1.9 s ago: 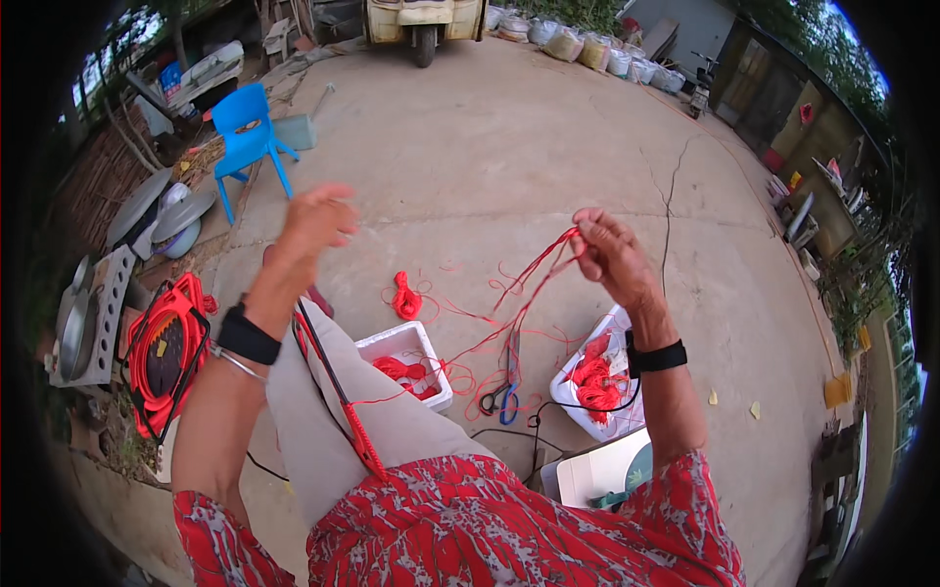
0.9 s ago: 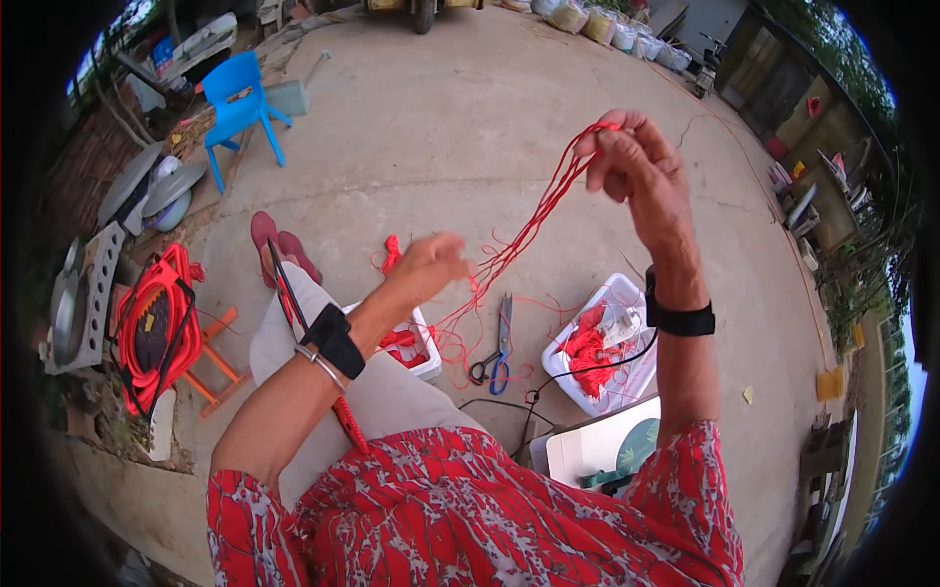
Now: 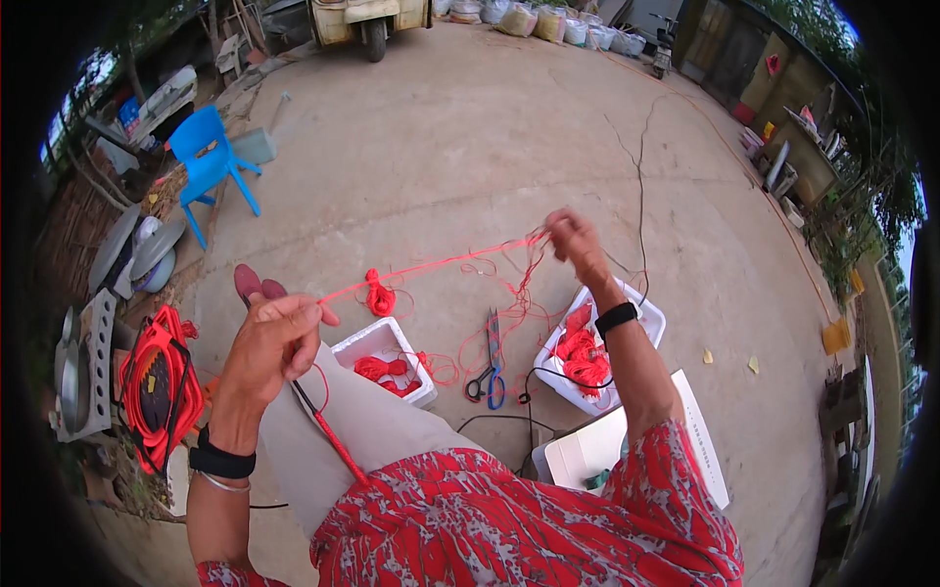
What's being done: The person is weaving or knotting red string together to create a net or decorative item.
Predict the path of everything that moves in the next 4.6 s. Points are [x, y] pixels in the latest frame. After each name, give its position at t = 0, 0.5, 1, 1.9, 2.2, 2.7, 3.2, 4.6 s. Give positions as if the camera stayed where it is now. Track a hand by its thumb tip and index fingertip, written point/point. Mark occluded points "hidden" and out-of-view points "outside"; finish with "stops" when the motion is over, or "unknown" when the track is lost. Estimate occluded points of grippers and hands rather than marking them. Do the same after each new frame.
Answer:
long tangled red string: [492, 249] [375, 318] [461, 306] [382, 309] [422, 325] [403, 347] [436, 378] [425, 387]
left hand: [316, 297]/[329, 321] [327, 294]/[349, 305] [197, 407]/[204, 402] [96, 358]/[103, 337] [344, 329]/[349, 298] [175, 355]/[185, 350] [400, 367]/[409, 354] [404, 400]/[411, 386]
right hand: [551, 232]/[548, 233] [402, 351]/[391, 345] [523, 282]/[520, 287] [486, 300]/[490, 305] [435, 335]/[441, 342] [466, 345]/[464, 353] [434, 353]/[433, 363] [452, 369]/[439, 374]

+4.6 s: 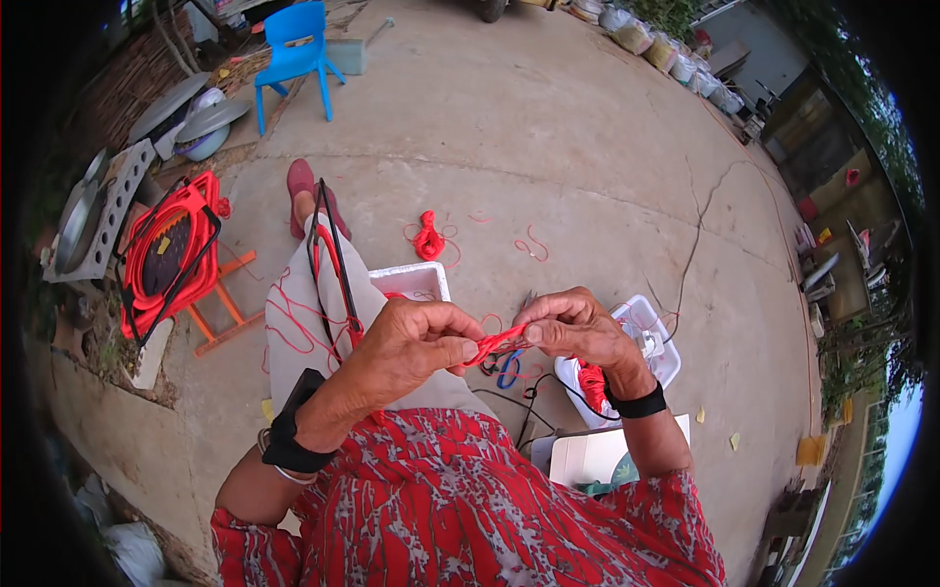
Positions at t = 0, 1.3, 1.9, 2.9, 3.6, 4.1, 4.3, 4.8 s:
long tangled red string: [496, 342] [464, 325] [457, 309] [453, 293] [467, 269] [456, 274] [462, 276] [506, 301]
left hand: [473, 349]/[480, 337] [454, 331]/[457, 321] [454, 283]/[454, 292] [429, 266]/[436, 275] [404, 251]/[404, 256] [403, 250]/[390, 264] [398, 232]/[396, 246] [443, 307]/[462, 330]
right hand: [532, 333]/[513, 334] [488, 323]/[482, 317] [480, 307]/[479, 300] [474, 293]/[479, 287] [522, 304]/[509, 309] [526, 308]/[512, 317] [520, 298]/[505, 305] [545, 266]/[538, 286]

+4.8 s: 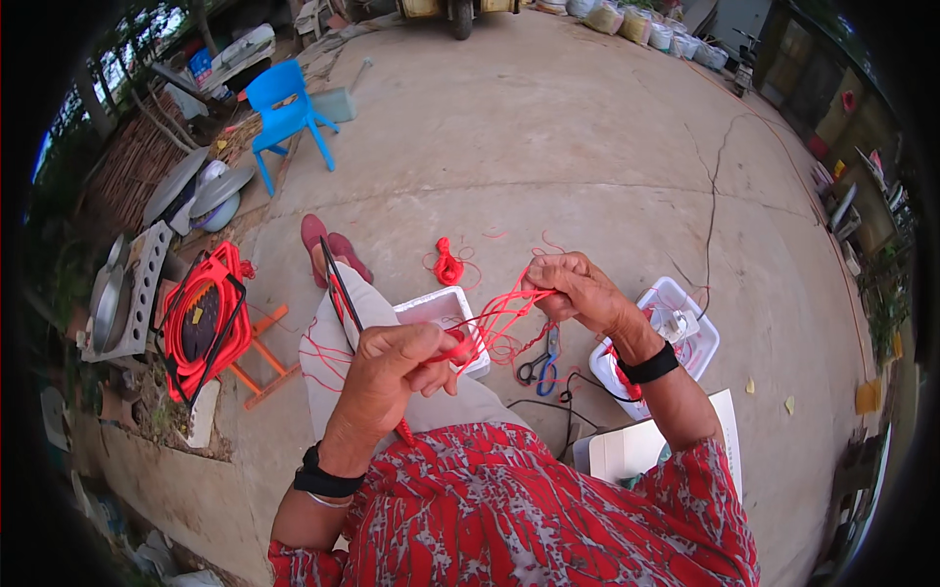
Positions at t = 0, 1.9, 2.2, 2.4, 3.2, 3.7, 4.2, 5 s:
long tangled red string: [496, 314] [317, 251] [322, 309] [296, 258] [339, 393] [347, 401] [362, 413] [363, 415]
right hand: [535, 273]/[532, 293] [614, 287]/[612, 295] [653, 247]/[647, 251] [703, 213]/[702, 214] [558, 281]/[557, 285] [404, 387]/[404, 373] [420, 342]/[419, 346] [419, 334]/[423, 338]

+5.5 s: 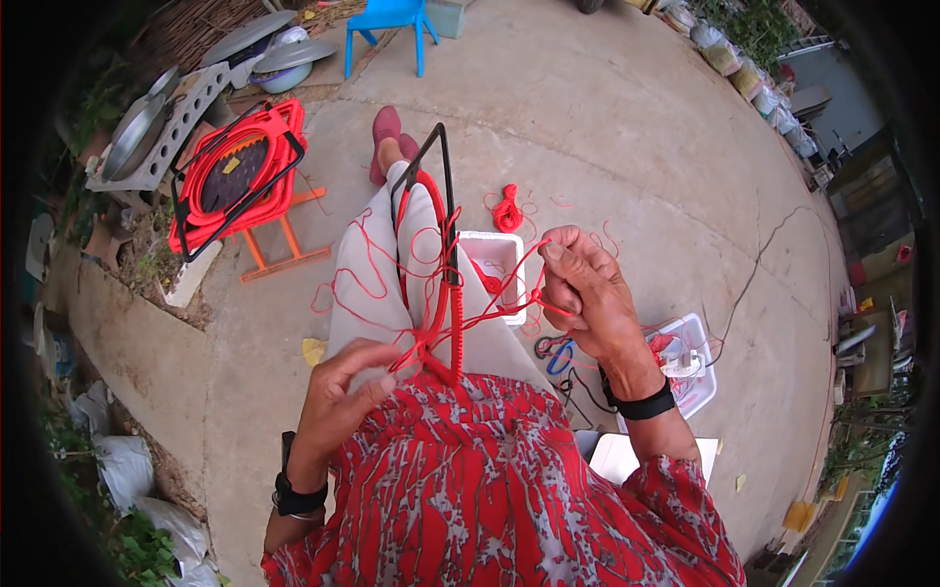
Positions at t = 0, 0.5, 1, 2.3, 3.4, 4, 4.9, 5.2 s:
long tangled red string: [470, 320] [539, 297] [539, 298] [452, 240] [350, 357] [350, 373] [509, 320] [515, 307]
left hand: [396, 384]/[400, 368] [537, 322]/[529, 307] [517, 303]/[522, 301] [124, 246]/[126, 238] [73, 384]/[102, 403] [118, 408]/[140, 428] [512, 341]/[510, 323] [498, 296]/[505, 295]
right hand: [557, 243]/[550, 250] [563, 245]/[554, 253] [573, 244]/[564, 252] [760, 228]/[752, 231] [583, 281]/[578, 283] [440, 360]/[429, 354] [520, 320]/[518, 326] [524, 322]/[524, 300]

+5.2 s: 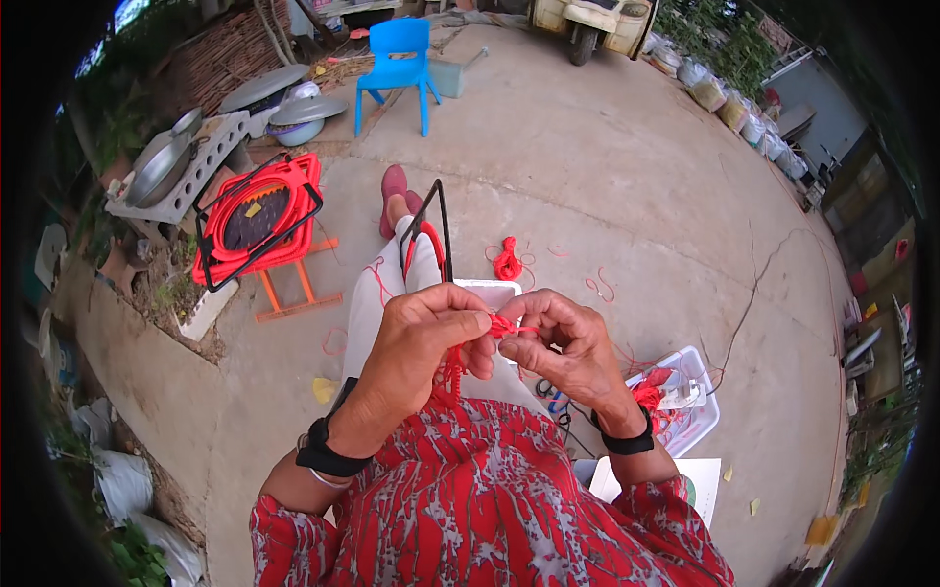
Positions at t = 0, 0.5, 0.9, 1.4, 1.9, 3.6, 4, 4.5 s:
long tangled red string: [499, 326] [524, 319] [527, 309] [573, 275] [568, 215] [312, 164] [326, 132] [425, 104]
left hand: [484, 315]/[491, 316] [517, 314]/[515, 310] [528, 295]/[523, 286] [553, 283]/[550, 317] [451, 174]/[464, 233] [269, 77]/[275, 89] [314, 34]/[293, 88] outside/[354, 41]
right hand: [508, 340]/[508, 322] [534, 330]/[529, 314] [543, 320]/[538, 319] [590, 267]/[590, 267] [658, 239]/[662, 237] [716, 372]/[713, 382] [589, 239]/[578, 241] [527, 195]/[507, 204]

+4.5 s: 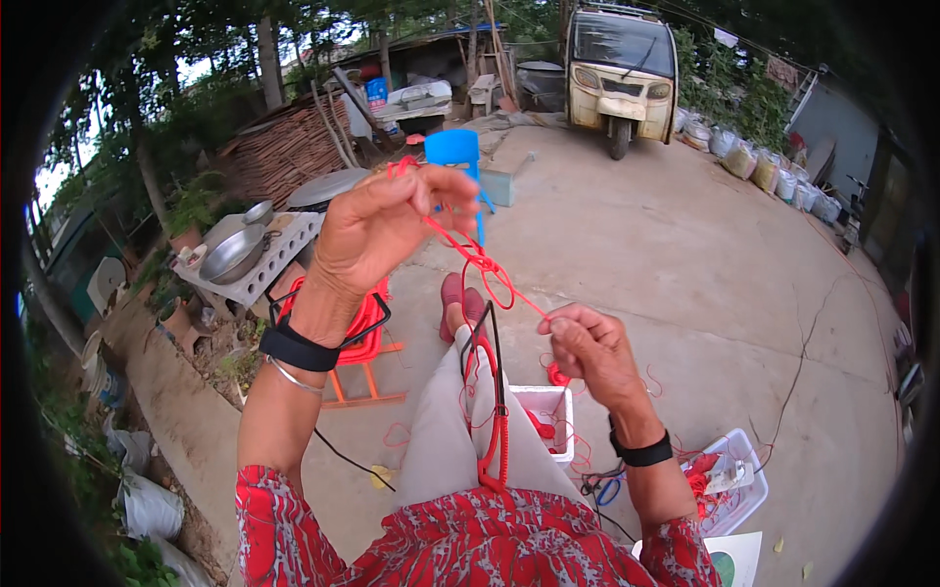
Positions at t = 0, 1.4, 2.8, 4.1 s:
long tangled red string: [477, 261] [580, 316] [488, 467] [539, 392]
left hand: [409, 174]/[423, 219] [479, 223]/[486, 255] [484, 474]/[487, 463] [520, 393]/[523, 385]
right hand: [560, 322]/[545, 330] [803, 339]/[792, 347] [541, 448]/[536, 444] [556, 376]/[544, 382]

